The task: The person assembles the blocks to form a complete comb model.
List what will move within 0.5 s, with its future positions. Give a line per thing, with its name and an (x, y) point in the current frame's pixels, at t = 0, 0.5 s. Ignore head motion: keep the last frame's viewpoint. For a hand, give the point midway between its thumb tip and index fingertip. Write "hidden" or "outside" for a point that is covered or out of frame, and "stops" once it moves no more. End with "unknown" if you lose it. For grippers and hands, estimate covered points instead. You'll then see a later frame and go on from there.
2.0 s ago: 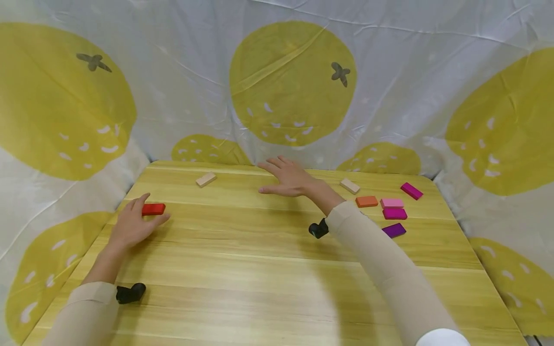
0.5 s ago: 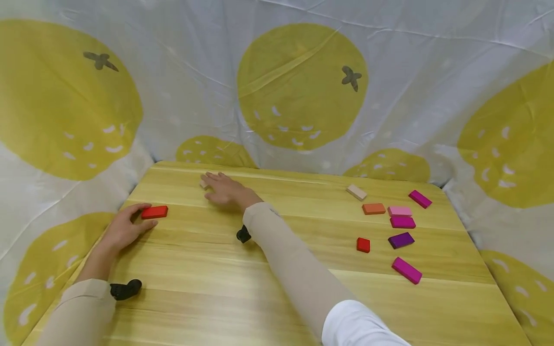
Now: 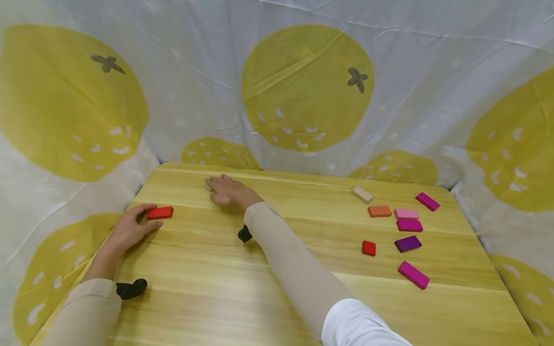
right hand: (201, 187) (211, 193)

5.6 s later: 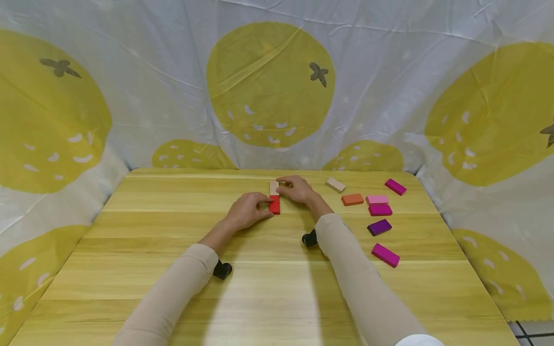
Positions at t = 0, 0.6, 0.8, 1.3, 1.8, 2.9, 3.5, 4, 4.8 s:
orange block: (352, 199) (352, 199) (352, 199) (352, 199) (352, 199) (351, 199) (336, 201) (318, 205) (293, 212)
left hand: (268, 208) (262, 191) (267, 191) stops
right hand: (270, 184) (275, 176) (288, 170) (312, 170) (336, 183) (342, 201) (327, 202) (308, 207) (282, 214)

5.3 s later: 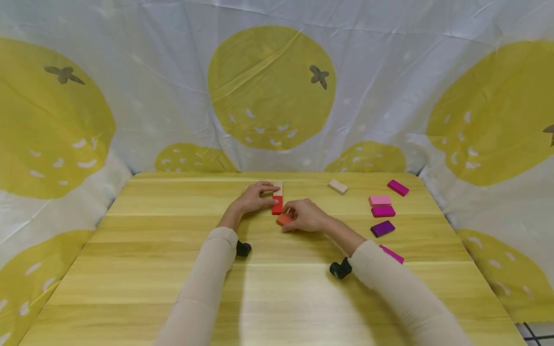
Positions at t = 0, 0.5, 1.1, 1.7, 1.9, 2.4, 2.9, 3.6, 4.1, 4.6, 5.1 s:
small red square block: (346, 237) (346, 237) (346, 237) (346, 237) (346, 237) (346, 237) (346, 237) (347, 235) (344, 232) (327, 227) (303, 231)
right hand: (276, 223) (280, 222) (275, 223) (273, 223) (272, 223) (274, 221) (298, 214) (341, 239) (339, 236) (321, 232) (298, 235)

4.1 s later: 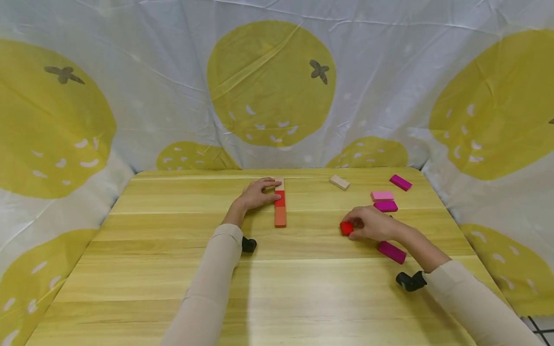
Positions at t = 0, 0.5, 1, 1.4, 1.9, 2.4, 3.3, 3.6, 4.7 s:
small red square block: (346, 228) (329, 224) (305, 228) (294, 232) (284, 235) (282, 234) (280, 231) stops
left hand: (275, 190) (275, 190) (275, 190) (275, 190) (275, 190) (275, 190) (275, 189) (275, 189) (275, 201)
right hand: (341, 232) (323, 228) (300, 232) (287, 236) (278, 240) (278, 238) (276, 234) (276, 233) (281, 238)

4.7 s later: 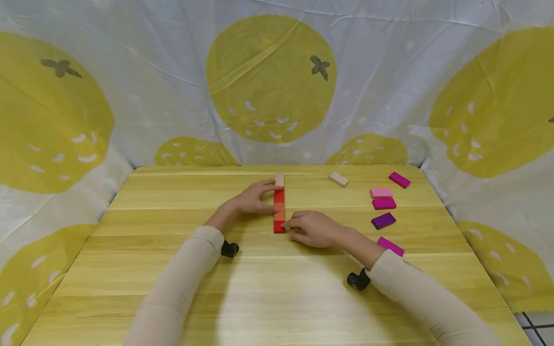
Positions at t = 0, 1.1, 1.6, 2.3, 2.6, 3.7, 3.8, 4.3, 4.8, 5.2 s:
magenta block: (390, 247) (390, 247) (390, 247) (390, 249) (390, 250) (348, 240) (342, 239) (314, 242) (295, 246) (289, 247)
left hand: (274, 198) (277, 212) stops
right hand: (281, 234) (328, 225) (360, 232) (375, 252) (382, 254) (338, 242) (332, 240) (304, 244) (285, 249) (279, 251)

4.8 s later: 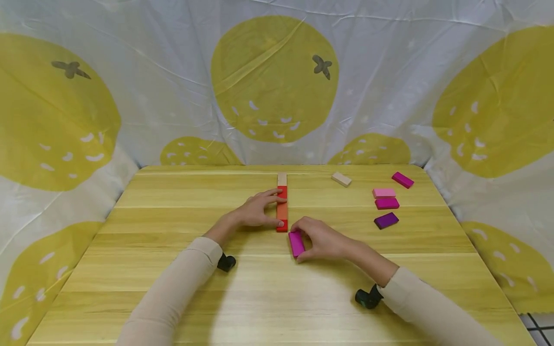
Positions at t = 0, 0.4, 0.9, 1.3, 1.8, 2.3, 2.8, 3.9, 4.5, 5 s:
magenta block: (297, 244) (291, 246) (289, 245) (285, 243) stops
dark purple block: (386, 220) (386, 220) (386, 220) (386, 220) (386, 220) (386, 220) (386, 220) (386, 221) (382, 225) (375, 225)
right hand: (287, 247) (281, 249) (285, 247) (281, 246) (278, 245) (279, 244) (294, 244) (374, 223) (374, 226) (367, 227)

